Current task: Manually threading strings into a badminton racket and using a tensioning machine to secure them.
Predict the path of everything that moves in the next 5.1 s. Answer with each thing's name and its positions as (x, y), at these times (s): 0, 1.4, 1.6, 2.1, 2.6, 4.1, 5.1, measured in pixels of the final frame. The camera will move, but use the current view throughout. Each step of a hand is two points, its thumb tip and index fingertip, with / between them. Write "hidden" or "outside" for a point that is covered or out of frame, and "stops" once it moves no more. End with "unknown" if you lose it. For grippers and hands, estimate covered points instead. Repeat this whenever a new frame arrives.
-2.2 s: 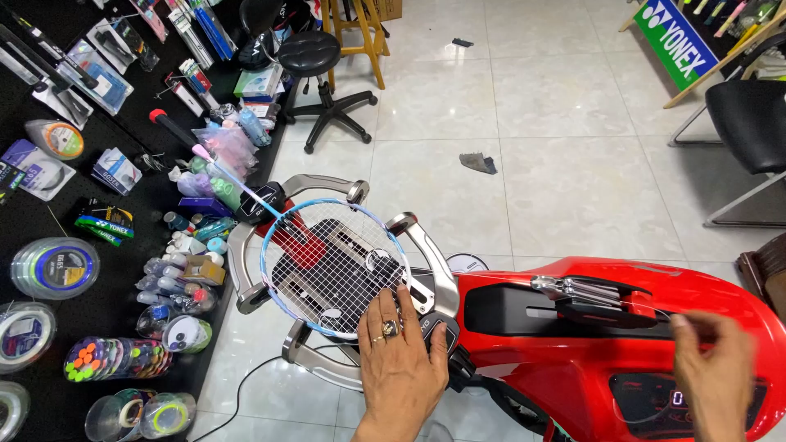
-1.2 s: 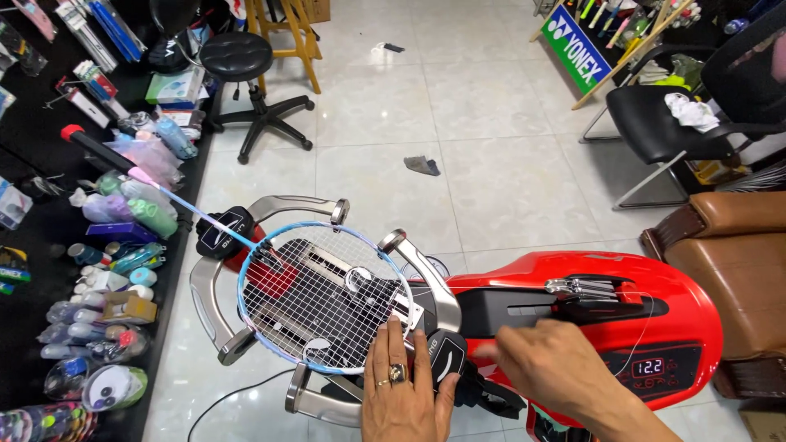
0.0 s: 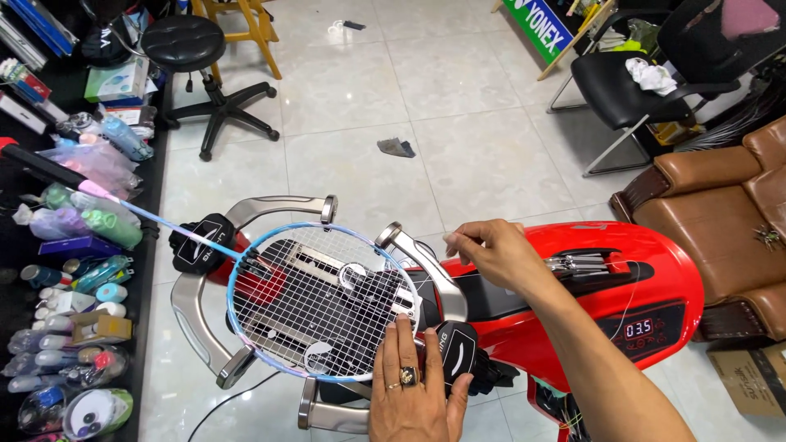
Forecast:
right hand: (448, 238)/(450, 251) (459, 347)/(454, 328) (410, 323)/(402, 301) (394, 293)/(382, 274) (438, 323)/(427, 306) (452, 337)/(441, 318) (426, 306)/(422, 285)

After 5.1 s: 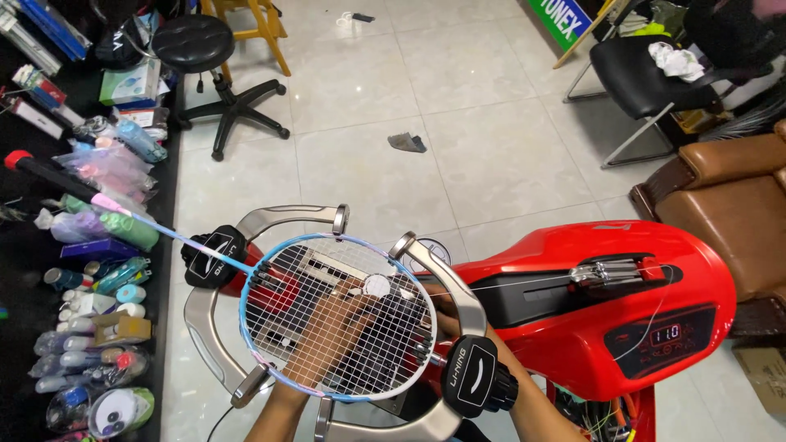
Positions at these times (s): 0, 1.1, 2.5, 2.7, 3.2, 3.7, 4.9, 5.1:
blue and white badminton racket: (334, 316) (334, 316) (353, 313) (339, 322) (341, 307) (342, 313) stops
silver and black racket-mount turntable: (338, 329) (338, 329) (365, 332) (348, 345) (348, 323) (349, 328) (356, 321) (356, 321)
loose white racket string: (661, 301) (625, 277) hidden (487, 372) outside outside outside outside
black and silver string clamp: (375, 289) (345, 399) stops
left hand: (246, 349)/(246, 340) outside outside outside outside outside outside outside
right hand: (443, 316)/(436, 292) (658, 296)/(659, 271) unknown

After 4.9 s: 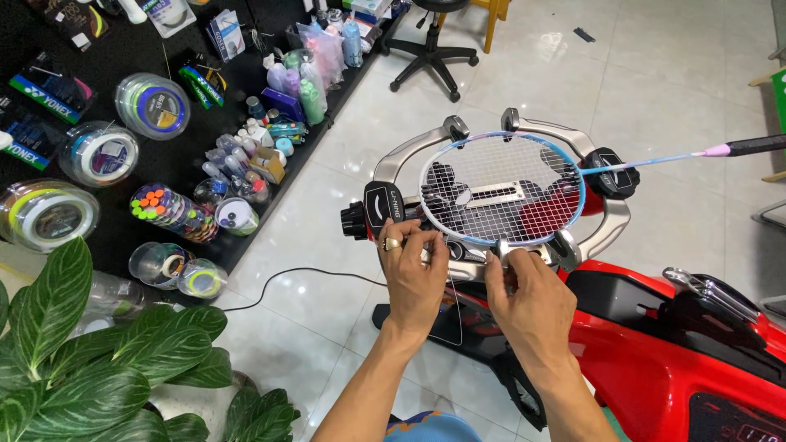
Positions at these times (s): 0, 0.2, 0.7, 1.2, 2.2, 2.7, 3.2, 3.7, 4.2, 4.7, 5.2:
loose white racket string: (458, 313) (457, 309) (452, 312) (453, 311) (442, 306) (442, 306) (437, 306) (441, 303) (445, 298) (444, 297) (439, 303)

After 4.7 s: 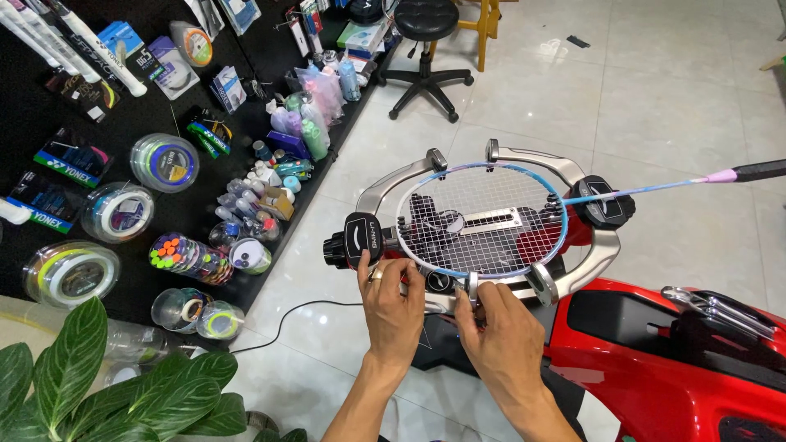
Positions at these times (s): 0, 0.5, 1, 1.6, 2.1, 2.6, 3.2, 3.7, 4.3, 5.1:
blue and white badminton racket: (485, 220) (487, 222) (489, 222) (487, 221) (487, 221) (491, 223) (510, 206) stops
loose white racket string: (426, 336) (421, 343) (433, 348) (432, 351) (430, 355) (435, 351) (395, 284) (375, 249) (420, 290) outside
left hand: (414, 268)/(412, 268) (413, 267)/(412, 266) (415, 273)/(412, 270) (418, 274)/(414, 271) (418, 274)/(415, 271) (420, 274)/(418, 269) (474, 419)/(483, 414) (436, 408)/(430, 401) (497, 435)/(487, 424) outside
right hand: (458, 299)/(477, 307) (461, 299)/(479, 312) (463, 298)/(479, 310) (466, 295)/(486, 311) (466, 298)/(485, 313) (467, 299)/(484, 314) outside outside outside outside

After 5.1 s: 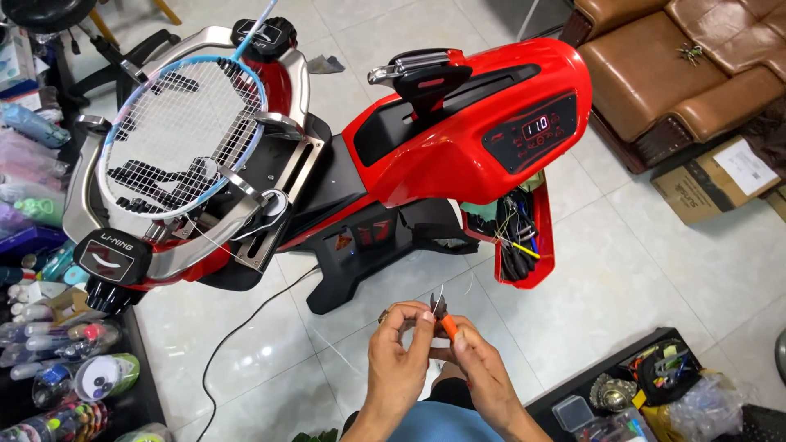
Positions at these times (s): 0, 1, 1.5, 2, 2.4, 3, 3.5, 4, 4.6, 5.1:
blue and white badminton racket: (182, 135) (182, 135) (182, 135) (182, 135) (182, 135) (171, 134) (169, 154) (168, 153) (161, 156) (169, 159)
loose white racket string: (329, 346) (345, 333) (253, 288) (143, 294) hidden hidden hidden hidden hidden hidden
orange-handled cutting pliers: (445, 319) (468, 337) (471, 314) (519, 196) (534, 220) stops
yellow-handled awl: (523, 249) (523, 249) (523, 249) (521, 249) (520, 249) (392, 248) (163, 273) (162, 260) (153, 254) (170, 254)
left hand: (425, 314)/(428, 317) (451, 320)/(458, 324) (406, 314)/(409, 315) (354, 348)/(355, 353) (276, 339)/(274, 335) (161, 287)/(152, 279) (164, 303)/(160, 290) (168, 306)/(166, 292) (155, 304)/(150, 294) (140, 292)/(142, 287)
right hand: (461, 336)/(428, 325) (481, 342)/(458, 353) (474, 300)/(479, 326) (509, 211)/(519, 200) (531, 250)/(529, 248) (403, 261)/(411, 243) (184, 285)/(176, 255) (187, 279)/(182, 248) (186, 289)/(177, 246) (186, 289)/(189, 254)

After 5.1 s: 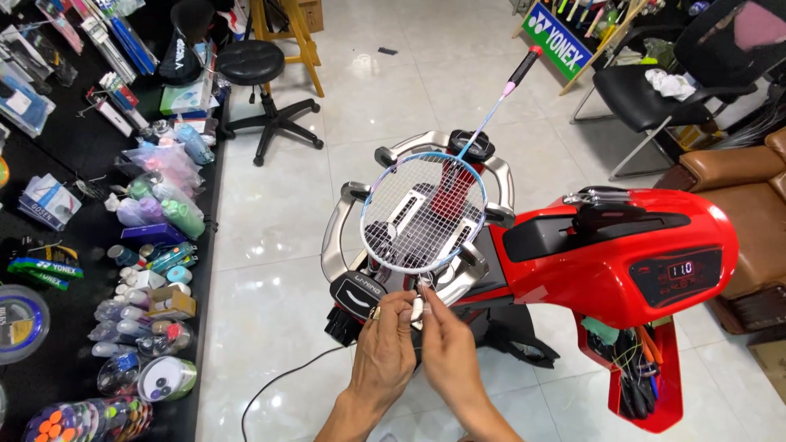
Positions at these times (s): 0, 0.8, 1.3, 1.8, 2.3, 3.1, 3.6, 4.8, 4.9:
silver and black racket-mount turntable: (419, 233) (423, 228) (435, 225) stops
loose white racket string: hidden (437, 331) (443, 311) (451, 321) (430, 296) (430, 291) stops
yellow-handled awl: (421, 285) hidden hidden (569, 261) (498, 271) stops
left hand: (408, 309)/(406, 306) (394, 288)/(391, 282) (419, 291)/(413, 291) (425, 291)/(417, 291) (420, 291)/(412, 288) (422, 289)/(414, 286) stops
right hand: (419, 317)/(422, 288) (551, 321)/(541, 304) (613, 226)/(595, 206) (531, 260)/(532, 241) (469, 279)/(481, 254) (467, 278)/(484, 263) (466, 277)/(484, 263) (463, 284)/(481, 269) (463, 284)/(480, 269)

